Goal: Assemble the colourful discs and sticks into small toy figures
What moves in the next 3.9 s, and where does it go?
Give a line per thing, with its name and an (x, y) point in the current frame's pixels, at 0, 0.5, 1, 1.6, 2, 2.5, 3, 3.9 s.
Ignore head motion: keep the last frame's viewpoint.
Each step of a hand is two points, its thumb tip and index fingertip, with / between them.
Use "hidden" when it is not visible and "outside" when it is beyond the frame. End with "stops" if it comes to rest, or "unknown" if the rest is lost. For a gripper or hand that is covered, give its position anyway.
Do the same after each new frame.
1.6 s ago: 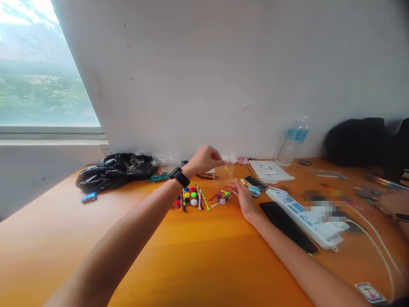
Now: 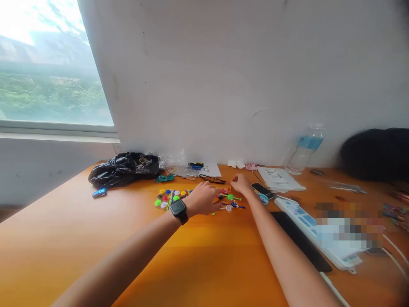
yellow disc: hidden (241, 175) (235, 174) (215, 174) (216, 179) (216, 179) (215, 185) (212, 195)
yellow stick: hidden (243, 178) (233, 179) (218, 181) (217, 183) (216, 187) (225, 199) (223, 199)
lime green disc: (230, 197) (242, 199) (247, 199) stops
lime green stick: (236, 199) (245, 198) (247, 203) stops
white disc: (229, 208) (244, 208) (259, 219) stops
white stick: (222, 208) (237, 209) (261, 228) stops
left hand: (223, 206)/(221, 197) (237, 202)/(238, 195) (236, 190)/(236, 189) (216, 176)/(218, 175) (215, 183)/(215, 181) (214, 184)/(216, 183) (216, 196)/(219, 195) (207, 207)/(212, 196)
right hand: (232, 184)/(232, 182) (242, 174)/(236, 171) (234, 173)/(234, 168) (213, 176)/(214, 173) (213, 180)/(217, 180) (214, 180)/(217, 181) (219, 198)/(223, 196) (242, 210)/(242, 204)

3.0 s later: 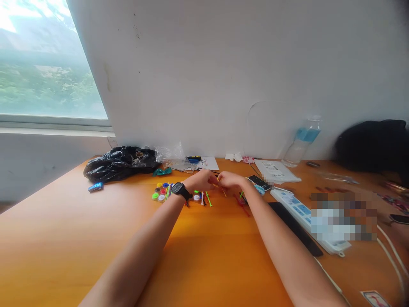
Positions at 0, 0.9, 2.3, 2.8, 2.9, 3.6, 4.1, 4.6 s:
yellow disc: (212, 176) (209, 186) stops
red disc: (242, 201) (242, 201) (221, 169) (215, 163) (215, 163) (210, 177) (207, 186) (208, 191)
red stick: (245, 210) (245, 210) (223, 177) (217, 166) (217, 165) (218, 182) (219, 193) (219, 193)
lime green disc: (244, 190) (244, 190) (244, 190) (244, 190) (244, 190) (244, 190) (244, 190) (233, 179)
lime green stick: (244, 192) (244, 192) (244, 192) (244, 192) (244, 192) (244, 192) (244, 192) (232, 179)
left hand: (214, 188)/(216, 187) (205, 198)/(210, 188) (220, 169)/(222, 165) (215, 167)/(217, 164) (215, 168)/(216, 165) (212, 190)/(213, 189) (207, 196)/(211, 196) (210, 178)/(211, 179)
right hand: (217, 190)/(221, 188) (240, 200)/(239, 195) (217, 168)/(220, 168) (215, 164)/(216, 157) (214, 164)/(214, 158) (215, 183)/(218, 184) (225, 186)/(229, 183) unknown

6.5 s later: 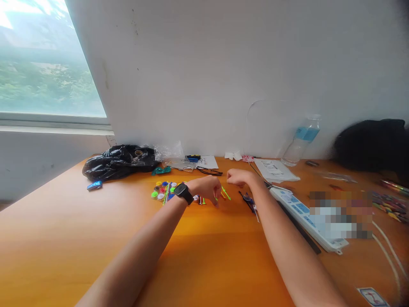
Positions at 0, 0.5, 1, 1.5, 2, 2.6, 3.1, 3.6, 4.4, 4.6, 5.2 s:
black disc: (246, 198) (240, 191) (234, 184) (220, 184) (219, 179) (217, 171) (217, 165) (217, 171) (215, 178) (215, 179) (213, 185)
black stick: (242, 194) (242, 192) (237, 186) (223, 190) (222, 184) (220, 176) (218, 161) (222, 179) (227, 188) stops
blue disc: (251, 201) (251, 201) (251, 201) (251, 201) (251, 201) (251, 201) (251, 201) (251, 201) (251, 201) (251, 201) (243, 185)
blue stick: hidden (254, 209) (254, 209) (254, 209) (254, 209) (254, 209) (254, 209) (254, 209) (254, 209) (254, 209) (245, 193)
left hand: (218, 209)/(217, 200) (213, 206)/(214, 199) (209, 191)/(213, 188) (209, 190)/(212, 187) (211, 196)/(210, 191) (223, 175)/(219, 172) (219, 166)/(218, 163) (218, 175)/(217, 176) (217, 188)/(221, 189) (215, 188)/(219, 187) (218, 175)/(221, 173)
right hand: (228, 187)/(231, 184) (245, 200)/(247, 194) (231, 187)/(237, 187) (213, 188)/(219, 187) (212, 192)/(215, 187) (211, 169)/(215, 169) (217, 166)/(216, 162) (217, 174)/(218, 173) (228, 184)/(229, 183) (243, 190)/(245, 187) (240, 190)/(240, 184)

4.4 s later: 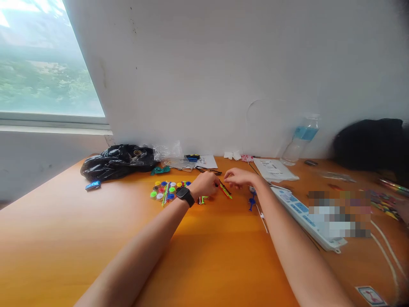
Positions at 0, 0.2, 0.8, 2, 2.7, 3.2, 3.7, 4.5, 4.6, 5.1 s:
blue disc: (252, 201) (252, 201) (242, 184) (219, 196) (212, 189) stops
blue stick: (251, 207) (251, 207) (243, 192) (229, 188) (221, 194) stops
white disc: (262, 216) (262, 216) (262, 216) (262, 216) (241, 182) (227, 159) (219, 165) (226, 192) (227, 197) (217, 197)
white stick: (263, 222) (263, 222) (263, 222) (263, 222) (270, 228) (226, 168) (219, 163) (227, 177) (226, 179) (225, 187)
left hand: (216, 188)/(220, 189) (214, 187)/(218, 187) (217, 175)/(220, 172) (220, 201)/(224, 198) (256, 227)/(272, 233) (229, 167)/(225, 164) (224, 170)/(218, 165) (225, 185)/(225, 181) (228, 202)/(230, 200) (216, 199)/(220, 195)
right hand: (227, 184)/(228, 183) (242, 190)/(244, 186) (239, 190)/(239, 184) (229, 187)/(228, 185) (245, 174)/(243, 171) (227, 159)/(226, 158) (220, 164)/(217, 163) (219, 174)/(219, 175) (224, 184)/(224, 184) (223, 188)/(223, 182)

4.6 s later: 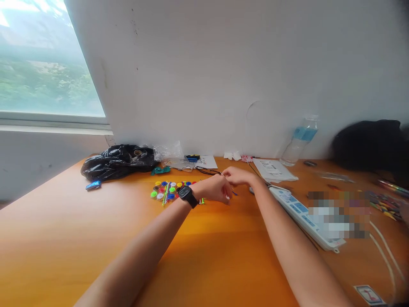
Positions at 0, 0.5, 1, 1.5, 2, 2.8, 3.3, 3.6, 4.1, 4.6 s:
white disc: (228, 197) (217, 197) stops
white stick: (227, 179) (225, 188) (221, 190) (217, 192) stops
left hand: (228, 202)/(230, 200) (216, 199)/(220, 195) (214, 187)/(217, 186) (222, 157)/(218, 179) (182, 167)/(183, 186) (145, 187)/(149, 180) (146, 188)/(151, 181) (147, 187)/(150, 185) (158, 189)/(164, 185) (160, 196)/(161, 197)
right hand: (224, 184)/(224, 184) (223, 188)/(223, 182) (214, 194)/(213, 187) unknown

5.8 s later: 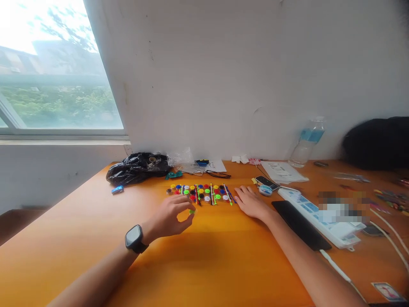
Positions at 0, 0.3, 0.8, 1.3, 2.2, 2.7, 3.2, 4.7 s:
lime green disc: (192, 212) (195, 215) (201, 218) stops
lime green stick: (181, 197) (181, 197) (181, 197) (181, 193) (199, 199) (198, 216) (200, 215) (206, 219)
left hand: (192, 213)/(195, 214) (202, 221)/(206, 224) (181, 195)/(181, 194) (180, 197)/(178, 201) (192, 201)/(190, 206) (197, 214)/(196, 220) (197, 217)/(198, 222) (182, 195)/(182, 189)
right hand: (237, 196)/(234, 192) (237, 196)/(235, 192) (237, 196)/(234, 192) (236, 196)/(235, 191) (230, 187)/(227, 187) (203, 215)/(206, 217) (203, 216)/(206, 218) (215, 195)/(214, 208)

